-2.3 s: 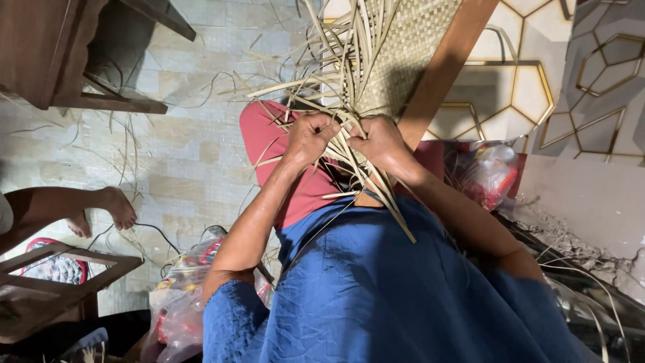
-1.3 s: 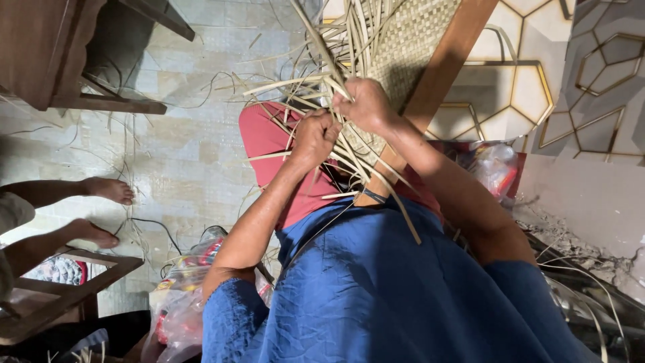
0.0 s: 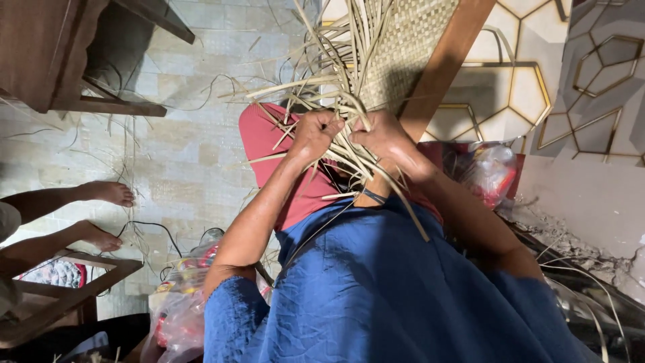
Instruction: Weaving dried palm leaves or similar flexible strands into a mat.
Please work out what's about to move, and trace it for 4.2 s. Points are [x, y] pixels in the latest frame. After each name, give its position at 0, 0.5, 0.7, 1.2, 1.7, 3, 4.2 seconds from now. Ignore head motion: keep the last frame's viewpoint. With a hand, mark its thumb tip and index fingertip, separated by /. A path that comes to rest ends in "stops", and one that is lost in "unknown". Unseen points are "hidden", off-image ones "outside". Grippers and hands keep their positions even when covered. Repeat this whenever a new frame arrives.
left hand: [341, 123]/[333, 134] [344, 125]/[335, 133] [346, 126]/[332, 134] [343, 121]/[335, 128] [350, 120]/[345, 124] [313, 140]/[297, 132] [327, 135]/[329, 129]
right hand: [351, 134]/[353, 133] [358, 120]/[356, 129] [352, 103]/[348, 109] [348, 114]/[354, 115] [383, 102]/[386, 139] [336, 131]/[332, 112] [341, 144]/[345, 132]

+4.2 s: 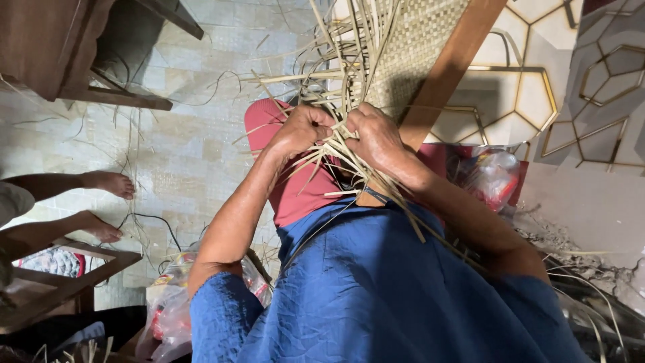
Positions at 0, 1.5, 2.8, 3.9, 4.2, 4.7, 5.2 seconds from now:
right hand: [347, 143]/[352, 130] [326, 125]/[328, 120] [334, 126]/[338, 124] [347, 133]/[348, 135] [345, 130]/[346, 131] [364, 115]/[368, 114] [348, 118]/[348, 118]

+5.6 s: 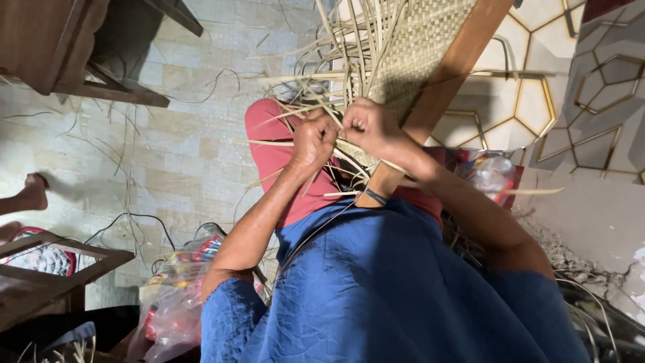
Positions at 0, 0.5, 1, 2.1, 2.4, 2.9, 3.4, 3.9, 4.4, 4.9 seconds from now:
left hand: [335, 127]/[335, 133] [339, 124]/[336, 131] [342, 127]/[340, 133] [344, 121]/[336, 132] [349, 121]/[339, 131] [351, 128]/[338, 131] [349, 119]/[343, 129] [353, 121]/[349, 128] stops
right hand: [341, 132]/[343, 128] [354, 126]/[359, 124] [359, 125]/[351, 122] [351, 115]/[351, 112] [356, 136]/[356, 134] [363, 110]/[354, 110] [353, 118]/[359, 116] [363, 127]/[360, 130] [363, 125]/[363, 130] [366, 101]/[366, 95]

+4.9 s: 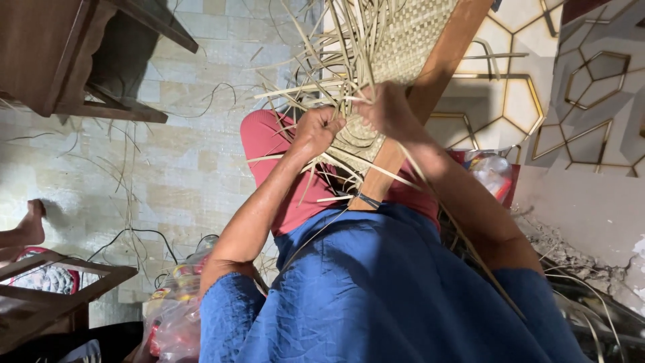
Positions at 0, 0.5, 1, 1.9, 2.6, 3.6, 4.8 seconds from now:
left hand: [343, 122]/[339, 128] [347, 118]/[344, 128] [353, 120]/[342, 116] [354, 119]/[336, 128] [330, 130]/[327, 123] [325, 130]/[328, 128] [330, 129]/[330, 124]
right hand: [354, 106]/[354, 100] [353, 132]/[358, 132] [360, 117]/[353, 109] [305, 166]/[293, 159] [338, 113]/[329, 100] [322, 117]/[321, 121] [337, 129]/[336, 129]

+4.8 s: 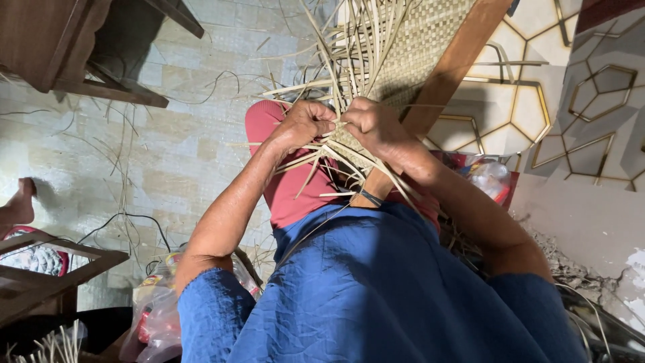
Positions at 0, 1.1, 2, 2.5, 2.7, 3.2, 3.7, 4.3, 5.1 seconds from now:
left hand: [338, 125]/[338, 120] [341, 123]/[339, 124] [339, 118]/[338, 125] [344, 123]/[341, 127] [345, 124]/[339, 127] [343, 121]/[340, 129] [345, 116]/[337, 126] [350, 122]/[336, 129] [353, 112]/[343, 124]
right hand: [345, 125]/[344, 125] [386, 88]/[392, 98] [342, 126]/[341, 125] [355, 131]/[350, 129] [356, 107]/[346, 106] [349, 112]/[349, 108] [360, 115]/[361, 116] [376, 118]/[364, 115] [349, 122]/[356, 118]

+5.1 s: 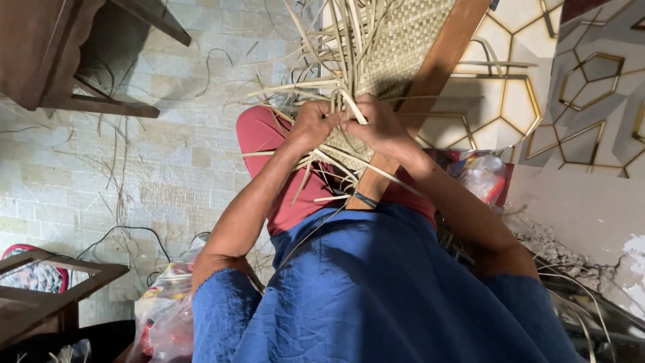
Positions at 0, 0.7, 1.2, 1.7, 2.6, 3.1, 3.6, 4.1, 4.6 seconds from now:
left hand: [341, 113]/[332, 126] [344, 115]/[341, 122] [342, 113]/[333, 125] [341, 111]/[339, 123] [349, 116]/[342, 113] [351, 114]/[336, 117] [324, 117]/[324, 115] [321, 122]/[326, 120] [326, 121]/[326, 120]
right hand: [337, 124]/[344, 120] [359, 127]/[362, 137] [353, 104]/[355, 102] [348, 124]/[355, 120] [344, 115]/[348, 112] [314, 151]/[307, 141] [337, 121]/[338, 112] [325, 106]/[325, 109] [336, 104]/[336, 111]

